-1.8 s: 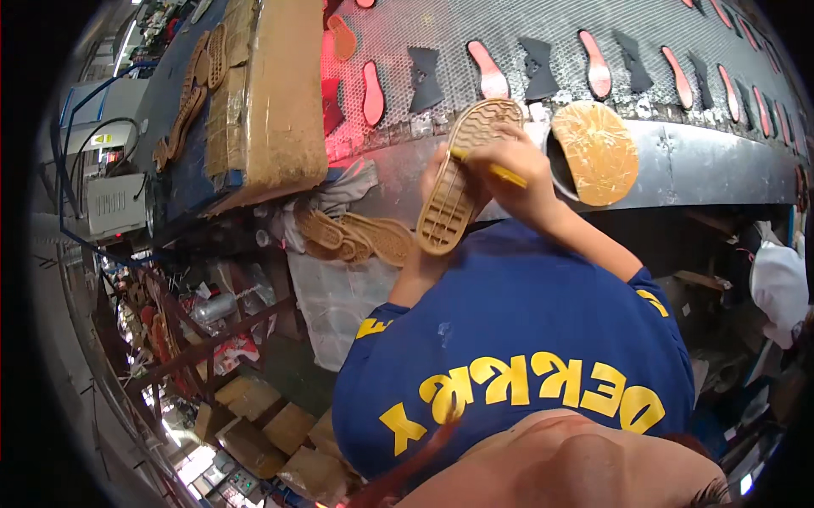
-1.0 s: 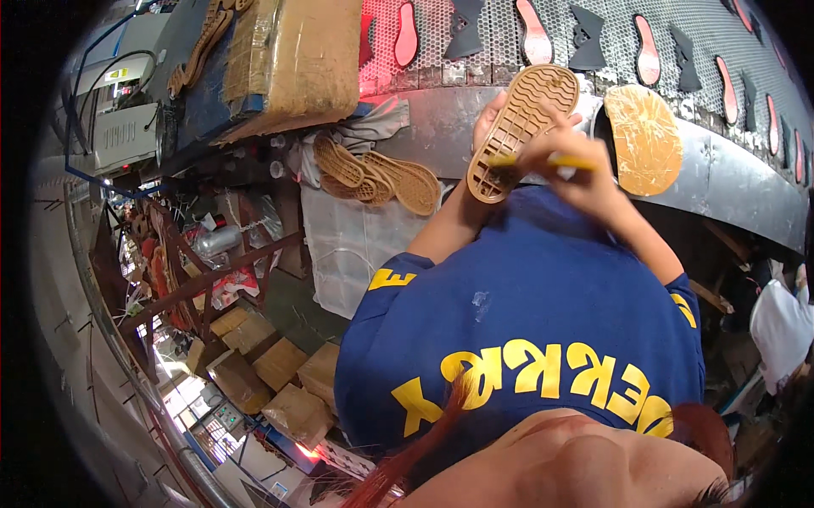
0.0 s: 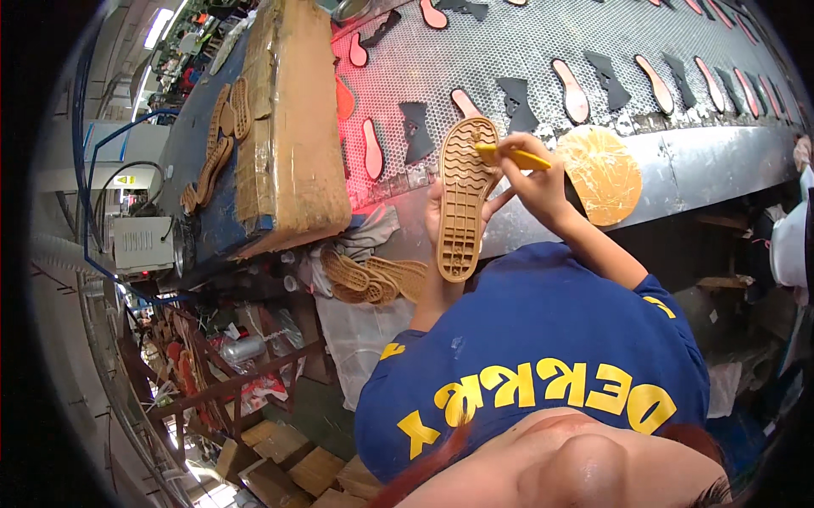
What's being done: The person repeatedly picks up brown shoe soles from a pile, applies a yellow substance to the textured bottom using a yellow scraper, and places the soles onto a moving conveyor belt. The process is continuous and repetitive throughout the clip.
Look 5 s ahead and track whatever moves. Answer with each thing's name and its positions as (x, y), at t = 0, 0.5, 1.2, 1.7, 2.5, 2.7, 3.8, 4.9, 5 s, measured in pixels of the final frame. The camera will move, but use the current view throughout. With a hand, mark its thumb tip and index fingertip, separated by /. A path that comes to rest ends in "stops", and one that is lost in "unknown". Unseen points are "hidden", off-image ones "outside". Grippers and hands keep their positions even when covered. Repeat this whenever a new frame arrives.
brown rubber shoe sole: (464, 198) (462, 201) (463, 222) (383, 81) stops
brown rubber shoe sole: hidden hidden hidden hidden (353, 266) (380, 242) (488, 166) (519, 180) (520, 181)
yellow scraper brush: (513, 155) (495, 146) (588, 185) (609, 167) (561, 170) (592, 168) (605, 190) (596, 186) (599, 185)
left hand: (439, 179)/(472, 149) (436, 183)/(464, 159) (443, 207)/(465, 191) (390, 136)/(385, 138) (371, 264)/(362, 275) (396, 238)/(392, 245) (469, 189)/(507, 177) (497, 191)/(531, 184) (498, 192)/(531, 185)
right hand: (508, 156)/(504, 148) (484, 145)/(487, 139) (588, 181)/(591, 177) (609, 164)/(611, 154) (560, 165)/(559, 156) (591, 162)/(591, 155) (603, 191)/(603, 182) (602, 180)/(600, 177) (605, 177)/(602, 176)

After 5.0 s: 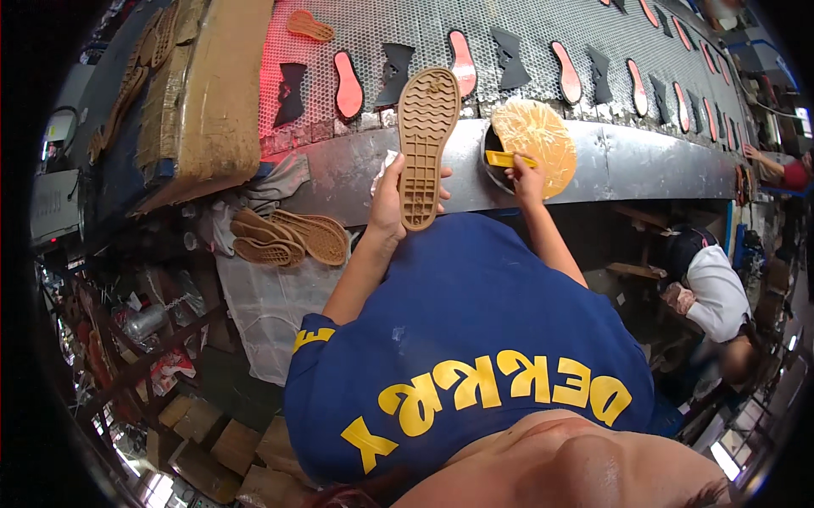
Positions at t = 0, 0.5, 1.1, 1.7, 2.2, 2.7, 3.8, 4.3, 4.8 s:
brown rubber shoe sole: (425, 147) (439, 153) (444, 157) (429, 154) (433, 158) (438, 163) (366, 153) (362, 184) (391, 206)
yellow scraper brush: (509, 160) (493, 120) (472, 125) (447, 194) (457, 183) (467, 216) (519, 170) (515, 171) (561, 187)
left hand: (398, 155)/(436, 152) (405, 166)/(446, 165) (389, 174)/(448, 174) (365, 157)/(430, 154) (371, 149)/(439, 146) (377, 148)/(448, 146) (383, 178)/(374, 132) (404, 207)/(347, 126) (430, 248)/(355, 166)
right hand: (516, 154)/(514, 152) (490, 151)/(501, 125) (468, 155)/(480, 130) (459, 217)/(469, 195) (470, 197)/(477, 182) (489, 222)/(494, 213) (518, 175)/(519, 168) (522, 169)/(521, 162) (588, 225)/(579, 188)

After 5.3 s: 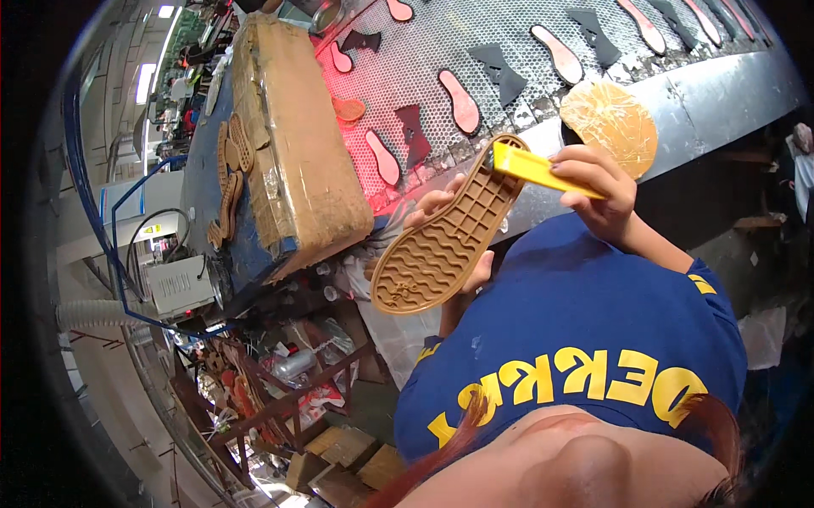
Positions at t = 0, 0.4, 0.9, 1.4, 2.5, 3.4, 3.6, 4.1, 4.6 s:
brown rubber shoe sole: (449, 229) (454, 224) (470, 215) (462, 201) (485, 199) (464, 200) (469, 199) (467, 210) (489, 205)
yellow scraper brush: (541, 170) (547, 160) (504, 197) (482, 210) (479, 232) (491, 145) (486, 201) (501, 155) (497, 225)
left hand: (495, 257)/(418, 208) (500, 254)/(418, 209) (494, 198)/(450, 167) (496, 183)/(452, 164) (507, 182)/(523, 150) (434, 171)/(484, 154) (435, 171)/(477, 151) (448, 172)/(487, 153) (462, 173)/(489, 150)
right hand: (556, 200)/(559, 168) (556, 189)/(562, 156) (520, 238)/(525, 195) (510, 252)/(509, 211) (524, 254)/(515, 230) (499, 151)/(489, 137) (502, 198)/(485, 192) (504, 157)/(494, 149) (506, 224)/(493, 225)

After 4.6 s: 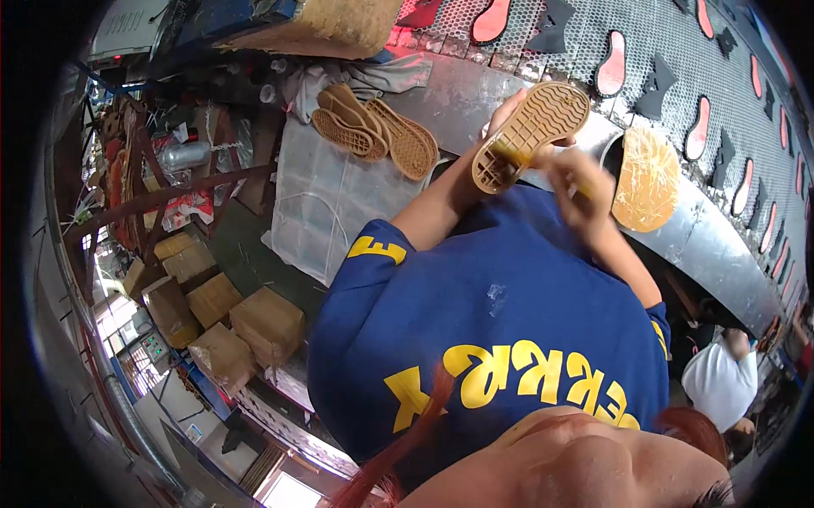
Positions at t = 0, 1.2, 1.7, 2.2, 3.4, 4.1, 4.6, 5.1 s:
brown rubber shoe sole: (529, 133) outside stops
brown rubber shoe sole: hidden hidden (349, 115) (354, 117) (591, 101) (651, 167) (683, 193) (676, 188)
yellow scraper brush: (541, 163) (649, 193) (616, 170) (623, 171) (639, 201) (731, 224) (735, 210) (688, 206)
left hand: (521, 83)/(559, 91) (445, 4)/(441, 1) (374, 127)/(343, 140) (356, 122)/(351, 126) (581, 159)/(593, 127) (613, 163)/(637, 183) (649, 190)/(662, 209) (618, 138)/(661, 189)
right hand: (547, 169)/(540, 160) (665, 196)/(662, 189) (638, 170)/(632, 166) (643, 171)/(639, 167) (643, 204)/(645, 199) (731, 250)/(733, 227) (716, 217)/(734, 213) (674, 247)/(688, 231)

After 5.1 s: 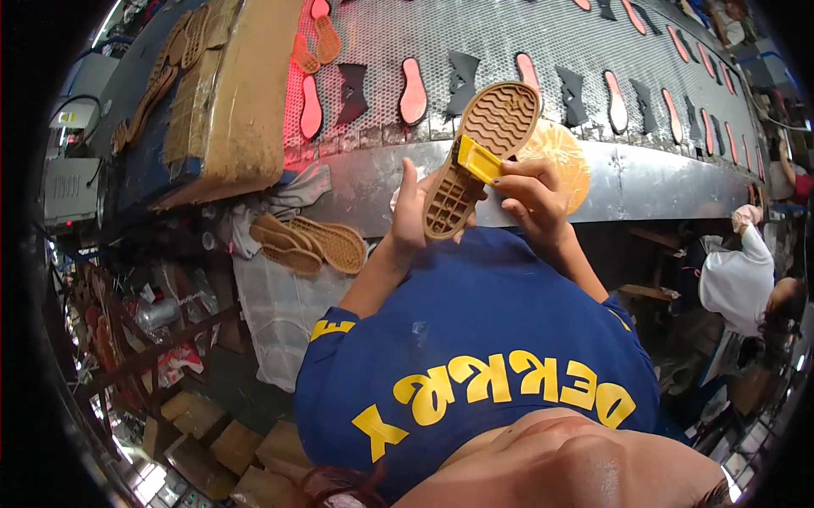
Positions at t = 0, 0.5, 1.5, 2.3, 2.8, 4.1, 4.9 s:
brown rubber shoe sole: (478, 157) (464, 160) (481, 180) (346, 162) (333, 192) (394, 208) (411, 201)
yellow scraper brush: (486, 164) (467, 185) (471, 212) (520, 188) (532, 164) (497, 161) (491, 179)
left hand: (398, 159)/(472, 168) (397, 158)/(463, 161) (418, 154)/(487, 171) (413, 173)/(365, 115) (408, 194)/(355, 146) (461, 201)/(419, 162) (484, 186)/(449, 143)
right hand: (497, 203)/(501, 182) (485, 220)/(485, 197) (510, 229)/(501, 218) (518, 196)/(513, 186) (551, 163)/(541, 158) (487, 188)/(509, 167) (489, 216)/(509, 185)

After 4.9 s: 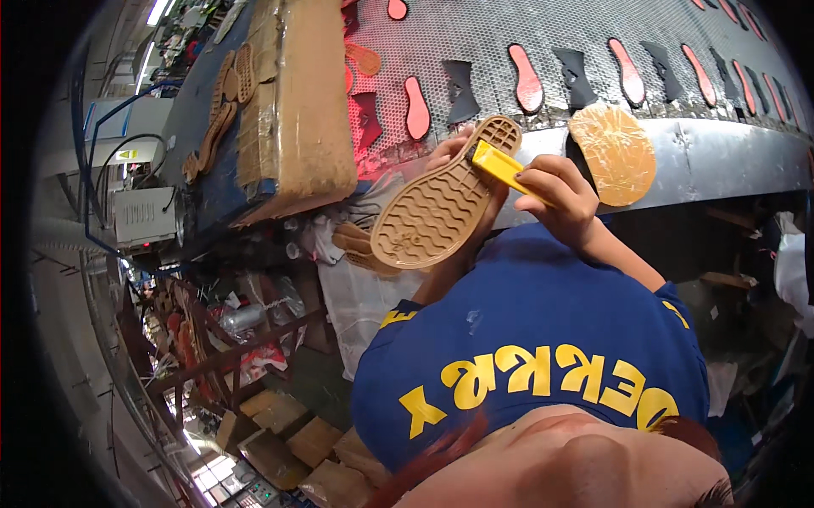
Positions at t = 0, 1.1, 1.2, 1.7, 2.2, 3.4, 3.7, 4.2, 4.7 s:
brown rubber shoe sole: (445, 199) (487, 179) (484, 181) (509, 177) (521, 176) (498, 158) (496, 171) (496, 173) (519, 171)
yellow scraper brush: (507, 171) (472, 209) (473, 213) (481, 198) (494, 185) (570, 110) (524, 151) (523, 163) (574, 139)
left hand: (511, 178)/(468, 145) (542, 166)/(504, 135) (539, 168)/(505, 134) (554, 178)/(534, 143) (560, 184)/(555, 148) (481, 163)/(527, 135) (473, 170)/(512, 155) (488, 143)/(528, 137) (496, 147)/(545, 142)
right hand: (511, 205)/(525, 175) (485, 255)/(492, 218) (490, 257)/(495, 220) (494, 243)/(501, 207) (512, 233)/(517, 197) (574, 123)/(581, 99) (540, 169)/(533, 160) (530, 174)/(529, 164) (574, 141)/(576, 128)

